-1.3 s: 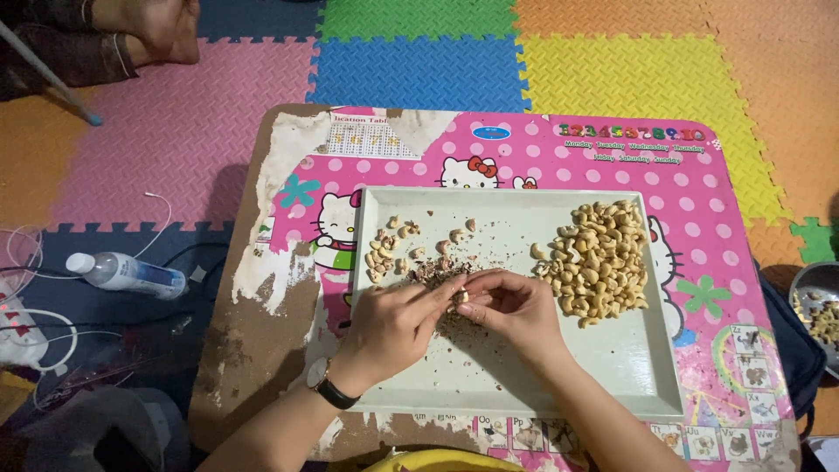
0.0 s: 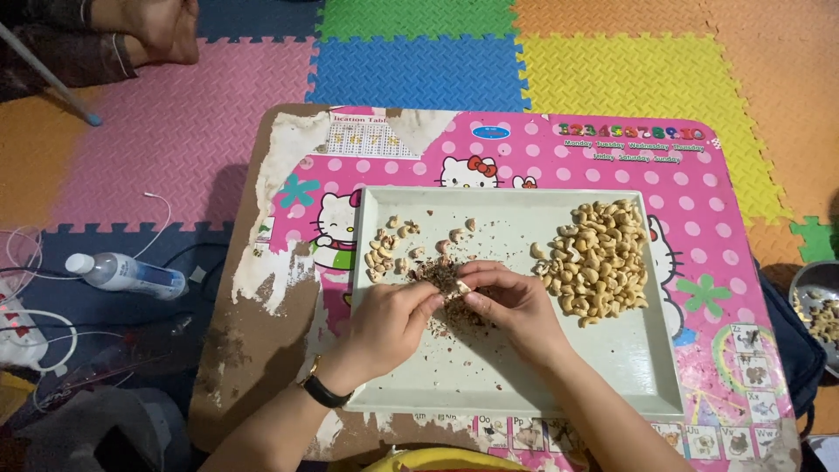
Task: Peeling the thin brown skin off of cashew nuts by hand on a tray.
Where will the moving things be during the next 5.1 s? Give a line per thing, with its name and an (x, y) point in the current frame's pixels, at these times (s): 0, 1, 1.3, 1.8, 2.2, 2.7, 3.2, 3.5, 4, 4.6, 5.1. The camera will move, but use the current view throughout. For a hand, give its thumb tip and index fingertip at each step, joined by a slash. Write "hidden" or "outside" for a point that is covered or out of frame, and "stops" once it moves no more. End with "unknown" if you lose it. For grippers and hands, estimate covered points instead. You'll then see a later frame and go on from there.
cashew nut: hidden hidden hidden hidden hidden hidden hidden (440, 298) (440, 298) (453, 293) (464, 289)
small dark peeling knife: (448, 292) (446, 287) (449, 293) hidden hidden hidden (452, 288) (439, 283) (420, 277) (412, 272) (440, 296)
left hand: (438, 296)/(439, 306) (440, 294)/(446, 289) (441, 302)/(453, 264) (441, 297)/(458, 265) (423, 297)/(458, 266) (441, 292)/(464, 274) (442, 291)/(466, 271) (424, 276)/(448, 255) (418, 279)/(421, 274) (406, 278)/(424, 256) (433, 298)/(456, 272)
right hand: (461, 300)/(457, 282) (471, 289)/(459, 281) (473, 297)/(464, 282) (472, 299)/(463, 286) (471, 301)/(463, 289) (464, 298)/(457, 283) (474, 296)/(467, 287) (557, 256)/(555, 241) (585, 263)/(591, 248) (446, 311)/(434, 299) (477, 293)/(465, 283)

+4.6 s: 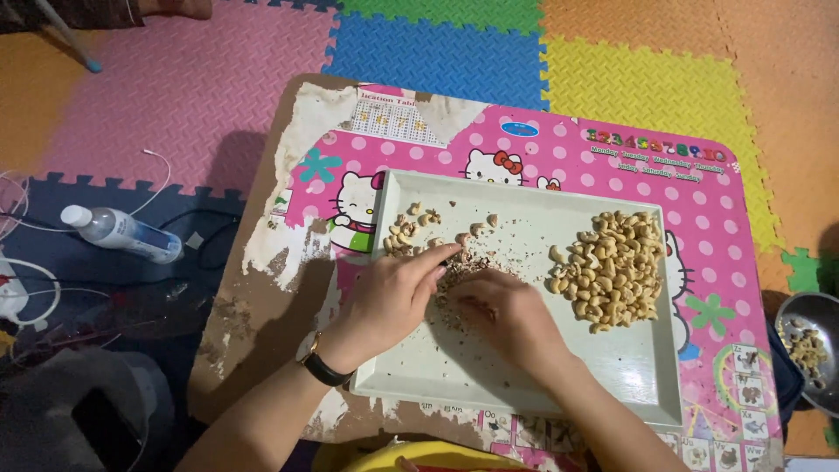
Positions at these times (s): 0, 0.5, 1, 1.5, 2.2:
small dark peeling knife: (446, 264) (476, 291) (482, 295) (480, 291) (477, 285)
left hand: (440, 269)/(458, 248) (470, 292)/(494, 267) (478, 294)/(503, 269) (464, 289)/(493, 273) (462, 293)/(490, 263)
right hand: (468, 306)/(456, 292) (496, 291)/(484, 280) (498, 289)/(485, 285) (496, 290)/(486, 289) (493, 297)/(483, 271)

